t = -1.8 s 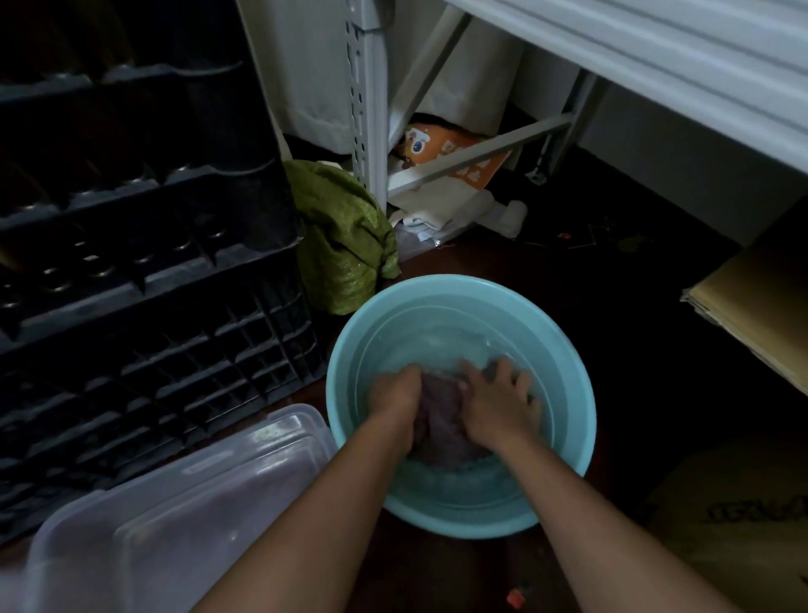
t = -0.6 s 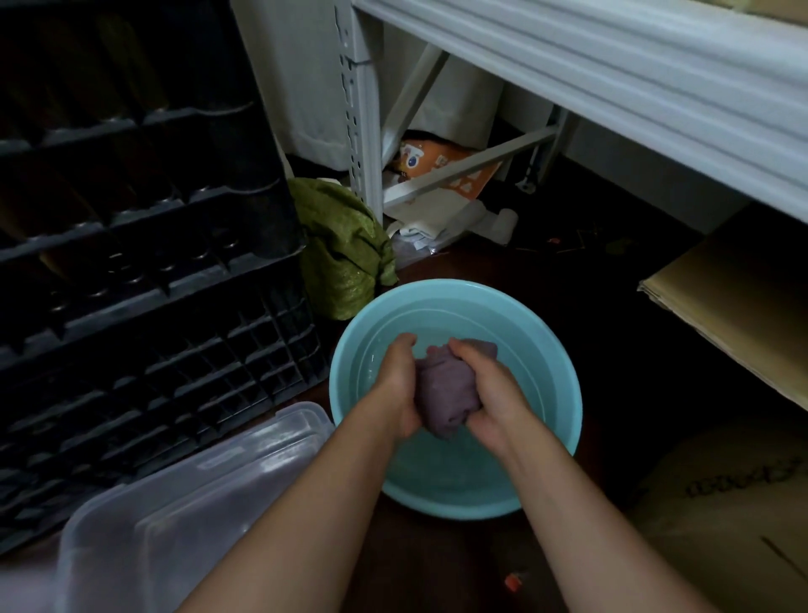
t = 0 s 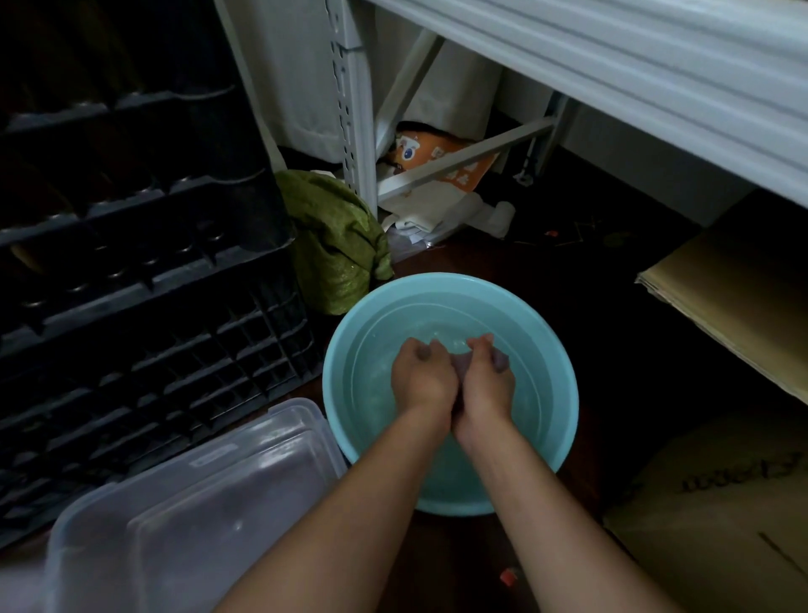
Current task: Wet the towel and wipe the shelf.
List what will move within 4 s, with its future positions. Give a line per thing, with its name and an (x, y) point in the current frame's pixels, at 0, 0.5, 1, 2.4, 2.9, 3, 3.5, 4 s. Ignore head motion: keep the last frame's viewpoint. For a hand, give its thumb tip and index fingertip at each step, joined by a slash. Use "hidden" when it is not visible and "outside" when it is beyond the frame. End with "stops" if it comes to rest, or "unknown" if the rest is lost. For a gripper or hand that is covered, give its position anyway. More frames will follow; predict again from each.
purple-gray towel: (462, 369) (471, 383) (475, 392) hidden hidden hidden (447, 378) (441, 352)
left hand: (432, 342)/(438, 359) (472, 374)/(464, 382) (485, 372)/(469, 375) (479, 368)/(473, 372) (474, 401)/(469, 406) (475, 397)/(469, 409) (464, 369)/(446, 373) (381, 321)/(404, 336)
right hand: (478, 336)/(463, 346) (445, 375)/(443, 378) (447, 361)/(442, 361) (457, 358)/(445, 358) unknown

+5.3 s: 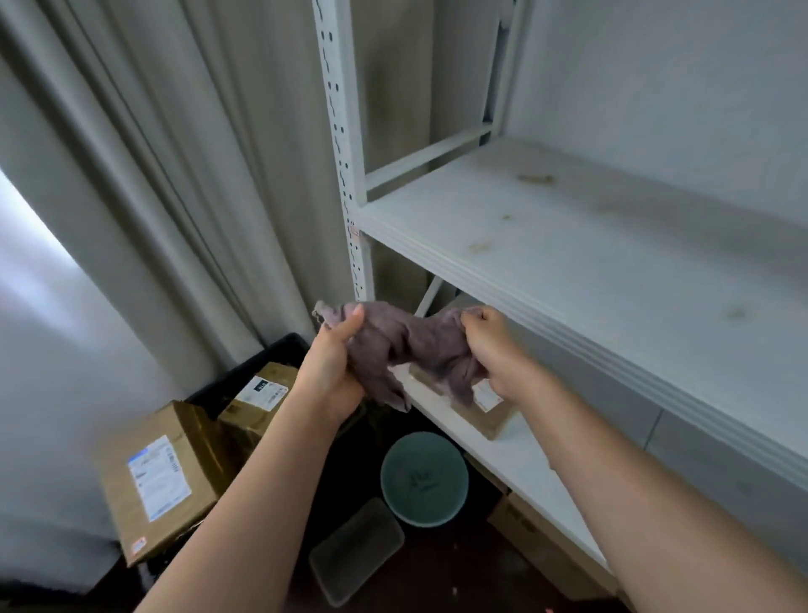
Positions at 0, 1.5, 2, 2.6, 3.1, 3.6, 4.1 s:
purple-gray towel: (407, 346) outside outside outside outside outside outside
left hand: (361, 307)/(373, 314) outside outside outside outside outside outside
right hand: (460, 310)/(453, 318) outside outside outside outside outside outside

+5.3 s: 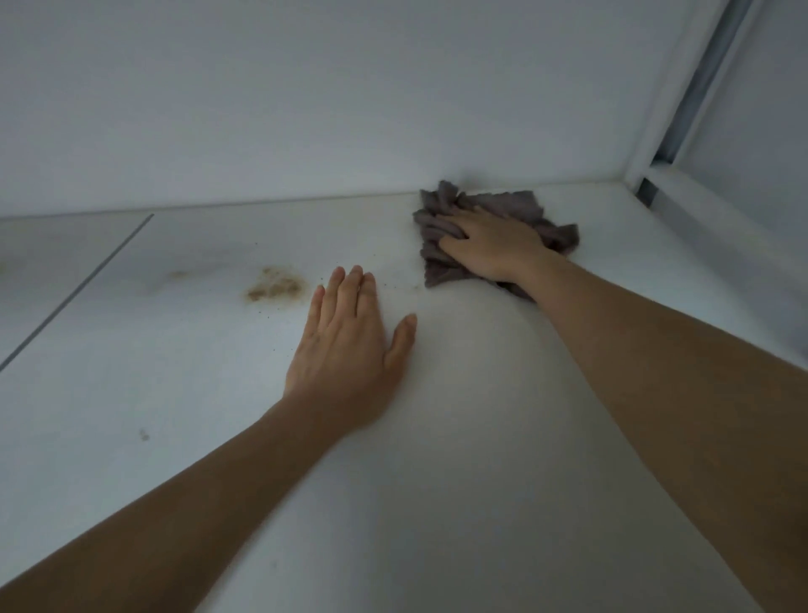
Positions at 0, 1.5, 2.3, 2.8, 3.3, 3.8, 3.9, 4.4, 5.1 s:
purple-gray towel: (490, 238) (636, 313) (759, 444) (535, 488) (665, 514) (541, 452) (597, 414) (374, 355) (361, 298)
left hand: (410, 310)/(365, 266) (325, 356)/(304, 321) (170, 452)/(165, 393) (193, 467)/(182, 401) (85, 486)/(82, 425) (111, 423)/(99, 399) (104, 409)/(93, 396) (137, 329)/(133, 346) (122, 283)/(123, 355)
right hand: (437, 233)/(429, 204) (577, 287)/(579, 246) (672, 399)/(680, 366) (476, 471)/(472, 399) (551, 459)/(595, 390) (451, 430)/(504, 358) (507, 382)/(568, 333) (310, 359)/(323, 298) (322, 282)/(319, 255)

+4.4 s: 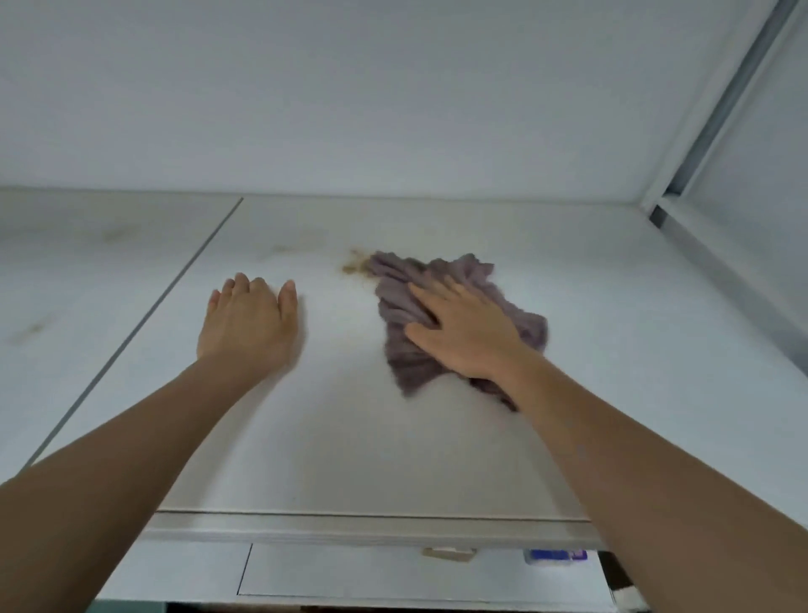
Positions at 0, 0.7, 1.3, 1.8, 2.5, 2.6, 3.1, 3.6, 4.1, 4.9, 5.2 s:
purple-gray towel: (452, 320) (432, 279) (383, 260) (387, 233) (348, 265) (303, 282) (408, 301) (478, 341) (294, 378) (235, 385) (447, 345)
left hand: (277, 283)/(256, 300) (267, 247)/(258, 304) (255, 239)/(250, 292) (226, 248)/(217, 296) (153, 247)/(190, 282) (156, 251)/(192, 289) (120, 323)/(110, 386) (131, 326)/(121, 384) (123, 355)/(120, 397) (96, 351)/(101, 398) (49, 350)/(59, 380)
right hand: (407, 317)/(410, 274) (407, 262)/(398, 243) (343, 250)/(340, 226) (351, 223)/(352, 202) (333, 275)/(320, 252) (304, 288)/(277, 276) (380, 311)/(383, 285) (470, 335)/(445, 311) (323, 355)/(293, 333) (200, 411)/(232, 334) (416, 343)/(440, 302)

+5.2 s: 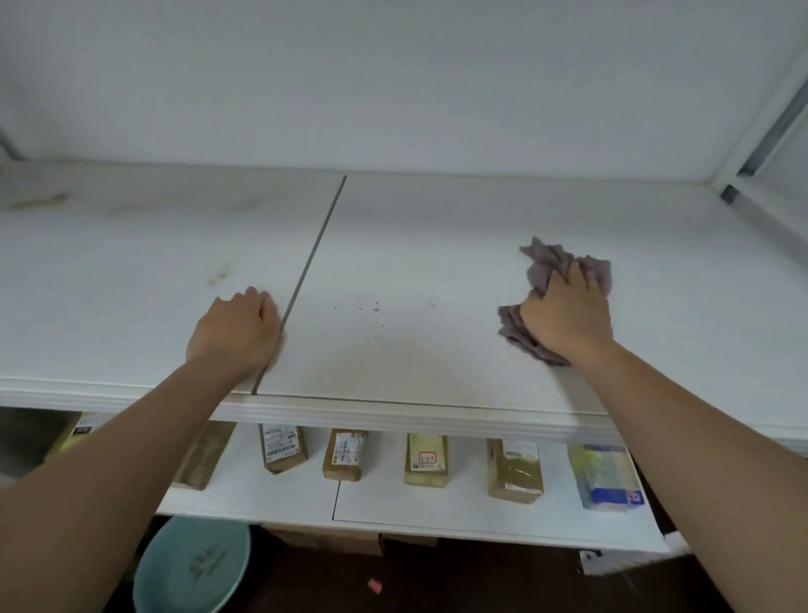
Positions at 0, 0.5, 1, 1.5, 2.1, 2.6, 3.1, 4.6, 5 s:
purple-gray towel: (555, 298) (352, 270) (357, 250) (399, 211) (370, 200) (324, 291) (337, 316) (400, 324) (307, 363)
left hand: (261, 288)/(258, 313) (230, 261)/(229, 294) (186, 249)/(191, 276) (182, 256)/(188, 273) (179, 255)/(184, 265) (175, 288)/(201, 271) (186, 342)/(198, 318) (160, 347)/(138, 320) (163, 347)/(137, 321)
right hand: (531, 296)/(546, 264) (365, 251)/(337, 233) (353, 255)/(337, 238) (385, 216)/(389, 200) (359, 203)/(356, 188) (351, 266)/(309, 271) (358, 312)/(320, 297) (424, 302)/(382, 281) (304, 374)/(268, 345)

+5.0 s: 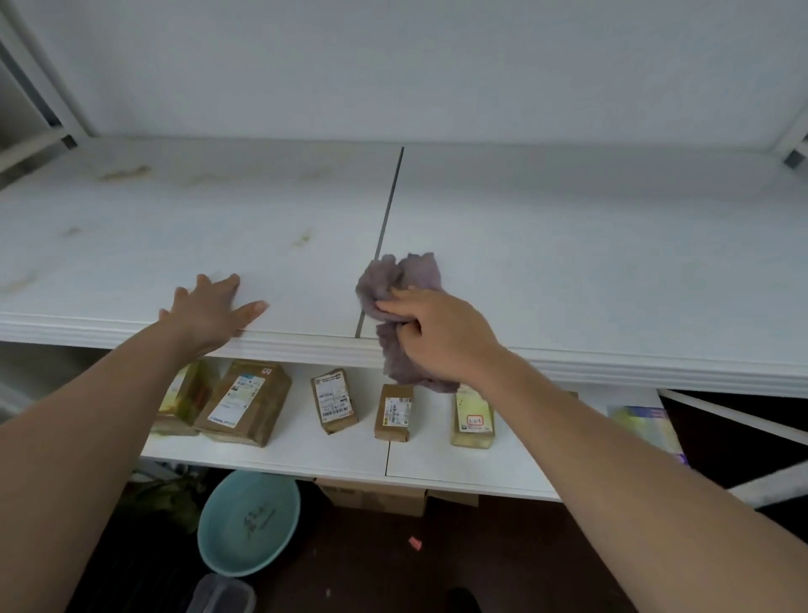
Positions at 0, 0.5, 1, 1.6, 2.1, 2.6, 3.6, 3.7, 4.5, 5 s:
purple-gray towel: (404, 311) (405, 285) (449, 251) (412, 212) (431, 177) (372, 167) (244, 183) (282, 163) (339, 165) (361, 199)
left hand: (264, 299)/(234, 278) (268, 301)/(237, 277) (269, 298)/(238, 272) (247, 269)/(197, 242) (232, 247)/(184, 204) (234, 239)/(190, 245) (209, 247)/(174, 218) (211, 247)/(176, 217) (210, 247)/(174, 228) (182, 274)/(158, 232)
right hand: (402, 320)/(367, 294) (393, 292)/(379, 263) (418, 254)/(432, 232) (397, 216)/(403, 196) (414, 180)/(423, 162) (364, 168)/(365, 153) (251, 179)/(233, 170) (280, 162)/(273, 157) (331, 171)/(320, 160) (360, 199)/(340, 186)

